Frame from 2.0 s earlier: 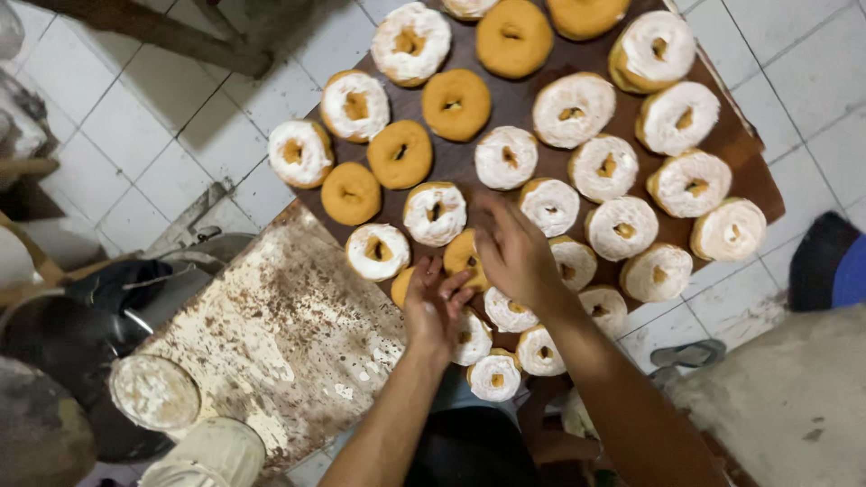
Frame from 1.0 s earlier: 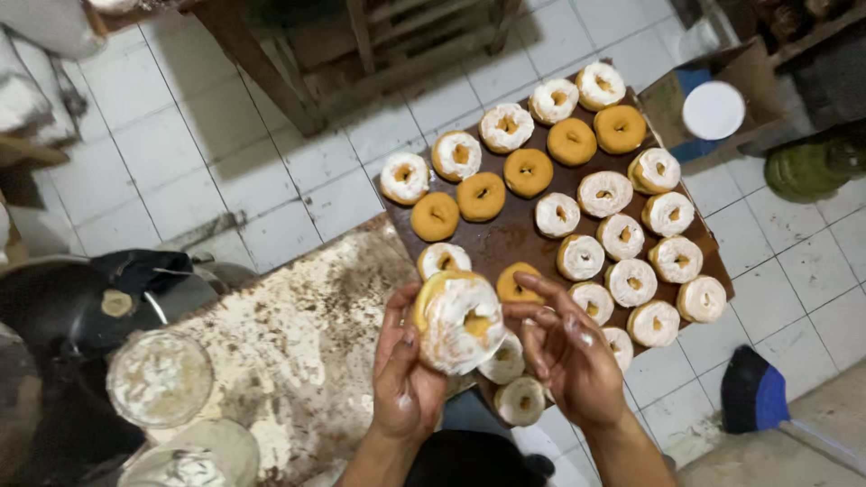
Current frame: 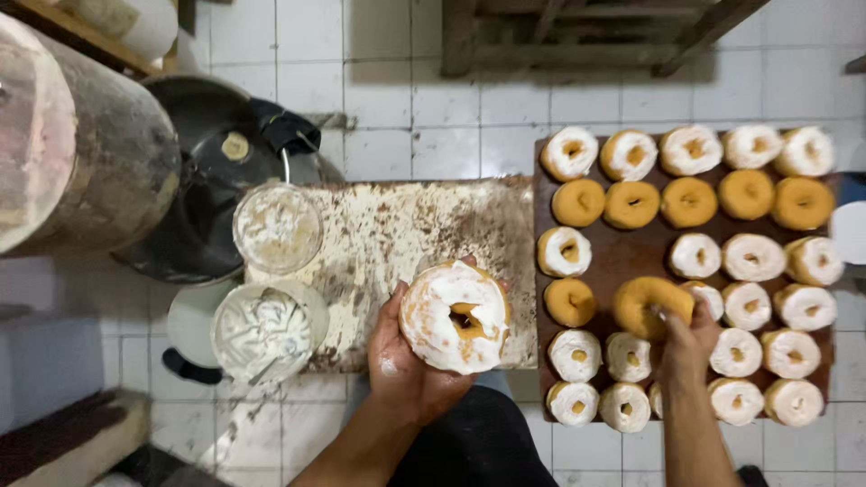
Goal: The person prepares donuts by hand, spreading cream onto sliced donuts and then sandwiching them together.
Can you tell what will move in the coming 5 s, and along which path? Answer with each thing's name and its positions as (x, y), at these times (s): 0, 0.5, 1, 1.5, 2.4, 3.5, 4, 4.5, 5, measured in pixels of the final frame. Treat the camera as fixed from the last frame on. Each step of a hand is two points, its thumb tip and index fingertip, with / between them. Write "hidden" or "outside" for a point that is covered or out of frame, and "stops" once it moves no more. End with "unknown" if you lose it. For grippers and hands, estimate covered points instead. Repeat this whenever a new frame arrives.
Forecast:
cream-topped ring donut: (455, 318) (297, 387) (183, 436) (354, 398) outside outside outside outside outside
golden ring donut: (652, 306) outside outside (438, 441) outside outside outside outside outside
left hand: (400, 279)/(472, 259) (259, 334)/(336, 326) (138, 386)/(238, 371) (294, 364)/(373, 329) outside/(155, 448) outside/(214, 453) outside/(361, 451) (290, 451)/(351, 411) outside
right hand: (657, 302)/(665, 283) outside/(395, 432) outside/(380, 436) outside/(472, 419) outside outside outside/(527, 449) outside outside

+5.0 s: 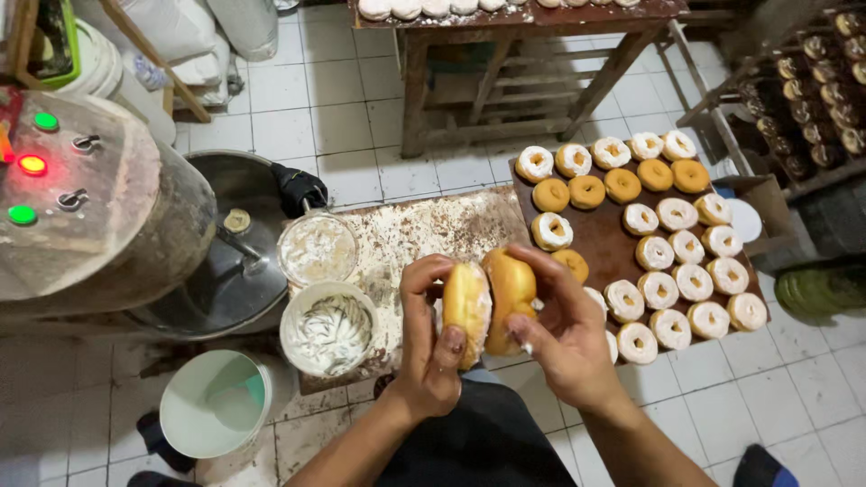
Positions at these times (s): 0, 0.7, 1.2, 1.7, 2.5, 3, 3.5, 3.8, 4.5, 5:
cream-topped ring donut: (465, 315) (392, 404) (408, 385) (396, 389) (375, 379) (390, 383) (390, 380) (387, 391) (366, 404) (396, 427)
golden ring donut: (510, 300) (441, 372) (447, 399) (443, 351) (425, 336) (462, 352) (444, 372) (431, 339) (423, 393) (435, 419)
left hand: (453, 328)/(448, 267) (380, 410)/(393, 339) (397, 390)/(414, 333) (372, 380)/(402, 330) (362, 383)/(373, 336) (389, 391)/(387, 343) (374, 376)/(385, 335) (368, 385)/(385, 344) (347, 403)/(359, 359) (391, 430)/(393, 382)
right hand: (502, 332)/(515, 255) (417, 419)/(443, 338) (407, 461)/(446, 384) (427, 393)/(457, 309) (420, 381)/(443, 302) (478, 399)/(496, 318) (432, 439)/(465, 351) (424, 391)/(454, 320) (412, 435)/(429, 371) (422, 462)/(452, 396)

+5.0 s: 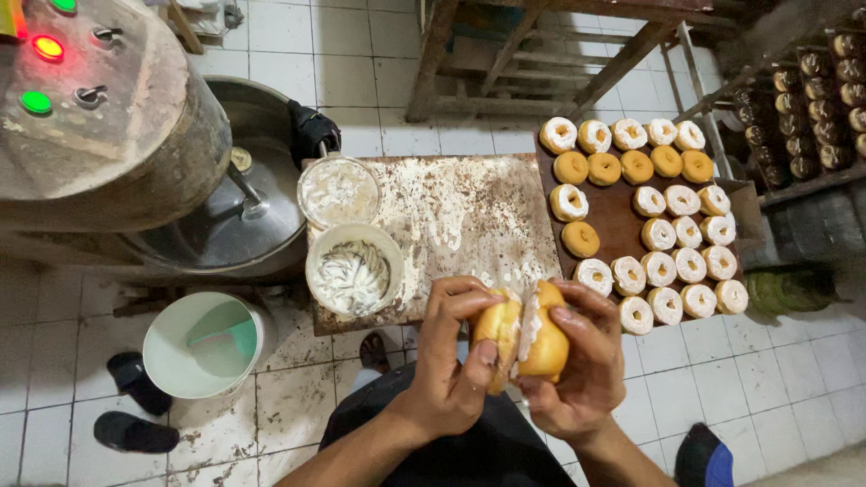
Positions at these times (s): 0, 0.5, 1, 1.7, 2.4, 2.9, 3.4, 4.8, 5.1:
cream-topped ring donut: (497, 340) (495, 348) (492, 347) (508, 339) (494, 314) (506, 323) (527, 272) (570, 286) (502, 323)
golden ring donut: (541, 333) (544, 329) (543, 320) (556, 305) (560, 326) (553, 305) (553, 289) (586, 301) (597, 319)
left hand: (493, 341)/(492, 299) (488, 347)/(493, 305) (481, 336)/(494, 305) (504, 343)/(501, 302) (484, 312)/(479, 275) (487, 311)/(494, 284) (517, 255)/(515, 235) (570, 266)/(566, 246) (509, 322)/(497, 299)
right hand: (525, 372)/(561, 311) (520, 355)/(551, 311) (520, 346)/(547, 309) (544, 340)/(574, 287) (588, 355)/(575, 288) (549, 338)/(579, 282) (554, 312)/(575, 263) (612, 318)/(622, 267) (653, 302)/(586, 270)

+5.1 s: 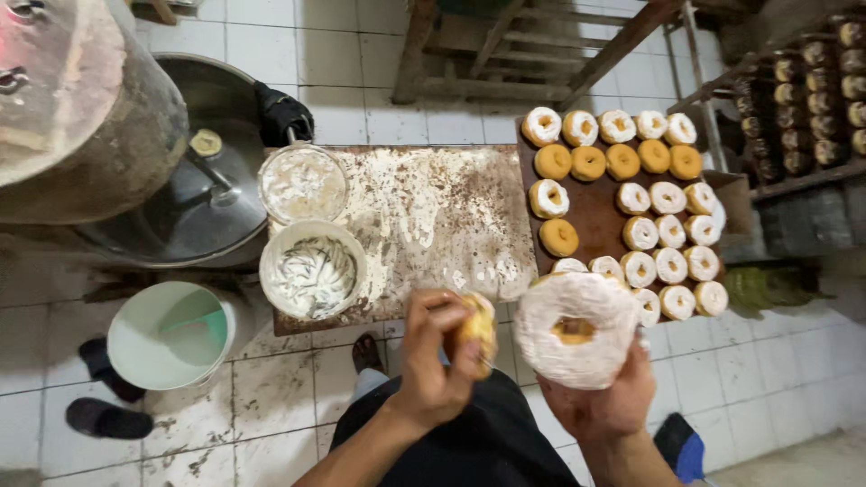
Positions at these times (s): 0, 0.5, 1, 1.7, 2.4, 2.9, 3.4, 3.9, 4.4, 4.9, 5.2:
cream-topped ring donut: (472, 334) (484, 283) (505, 243) (600, 198) (609, 199) stops
golden ring donut: (575, 329) (600, 294) (589, 227) (614, 238) stops
cream-topped ring donut: (548, 198) (548, 198) (548, 198) (548, 198) (548, 198) (542, 204) (554, 179) (581, 137) (447, 192) (507, 182) (522, 167)
golden ring donut: (558, 237) (558, 237) (558, 237) (558, 237) (558, 237) (558, 237) (559, 233) (577, 267) (530, 271) (585, 167) (574, 197)
left hand: (475, 338)/(465, 311) (427, 256)/(480, 251) (469, 214)/(493, 231) (589, 176)/(588, 182) (534, 182)/(530, 185) (525, 195)/(524, 194) (534, 159)/(553, 160) (526, 107)/(583, 92) (380, 150)/(465, 129) (455, 142)/(519, 113) (495, 146)/(512, 105)
right hand: (632, 320)/(560, 283) (650, 274)/(611, 261) (593, 201)/(586, 209) (670, 253)/(660, 233) (634, 253)/(634, 238) (603, 250)/(601, 238) (579, 229)/(584, 200) (600, 256)/(578, 242) (577, 268)/(538, 225) (607, 221)/(645, 113) (599, 248)/(625, 149)

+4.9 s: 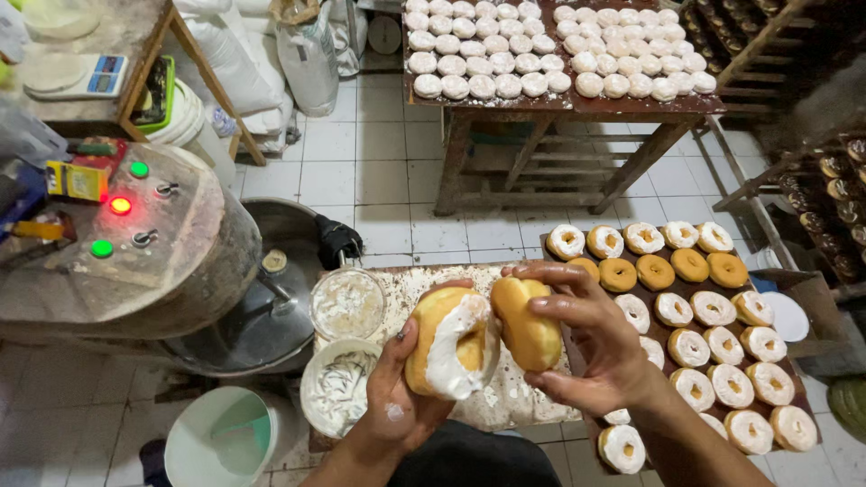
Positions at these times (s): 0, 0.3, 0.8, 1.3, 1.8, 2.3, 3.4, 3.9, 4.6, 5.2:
cream-topped ring donut: (453, 342) (469, 328) (484, 351) (462, 361) (482, 397) (482, 394) (490, 405) (481, 374) (520, 411) (523, 418)
golden ring donut: (526, 323) (532, 342) (584, 353) (503, 371) (527, 368) (531, 381) (537, 356) (512, 420) (555, 395) (592, 405)
left hand: (407, 318)/(464, 287) (439, 319)/(464, 277) (489, 373)/(469, 306) (455, 368)/(464, 315) (474, 402)/(480, 339) (476, 396)/(484, 339) (486, 403)/(492, 350) (470, 387)/(485, 342) (522, 433)/(522, 368) (536, 431)/(522, 373)
right hand: (531, 379)/(535, 304) (539, 397)/(547, 316) (633, 372)/(607, 297) (497, 405)/(518, 334) (512, 404)/(535, 335) (524, 401)/(542, 338) (526, 389)/(545, 332) (504, 459)/(521, 397) (554, 428)/(566, 370) (614, 444)/(605, 378)

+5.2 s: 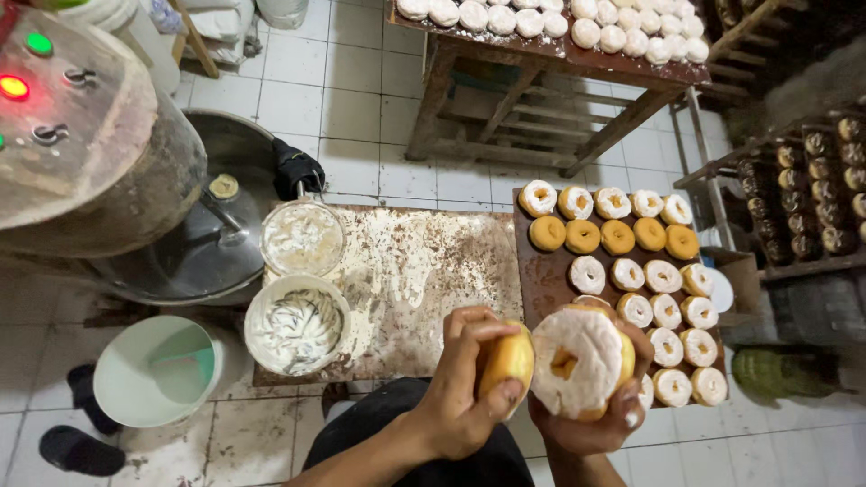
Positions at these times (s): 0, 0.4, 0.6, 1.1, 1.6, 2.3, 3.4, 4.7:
cream-topped ring donut: (506, 368) (505, 373) (506, 398) (480, 405) (488, 393) (512, 342) (544, 254) (568, 261)
golden ring donut: (580, 361) (566, 362) (566, 365) (543, 344) (520, 362) (558, 358) (563, 300) (563, 300)
left hand: (521, 382)/(513, 323) (520, 399)/(514, 336) (504, 404)/(510, 346) (478, 407)/(496, 357) (492, 423)/(485, 358) (517, 370)/(514, 326) (526, 246)/(530, 247) (521, 208)/(515, 202)
right hand: (599, 400)/(596, 335) (592, 397)/(607, 337) (563, 405)/(605, 355) (526, 389)/(571, 349) (515, 414)/(542, 364) (602, 354)/(570, 330) (598, 269)/(588, 261) (572, 230)/(582, 223)

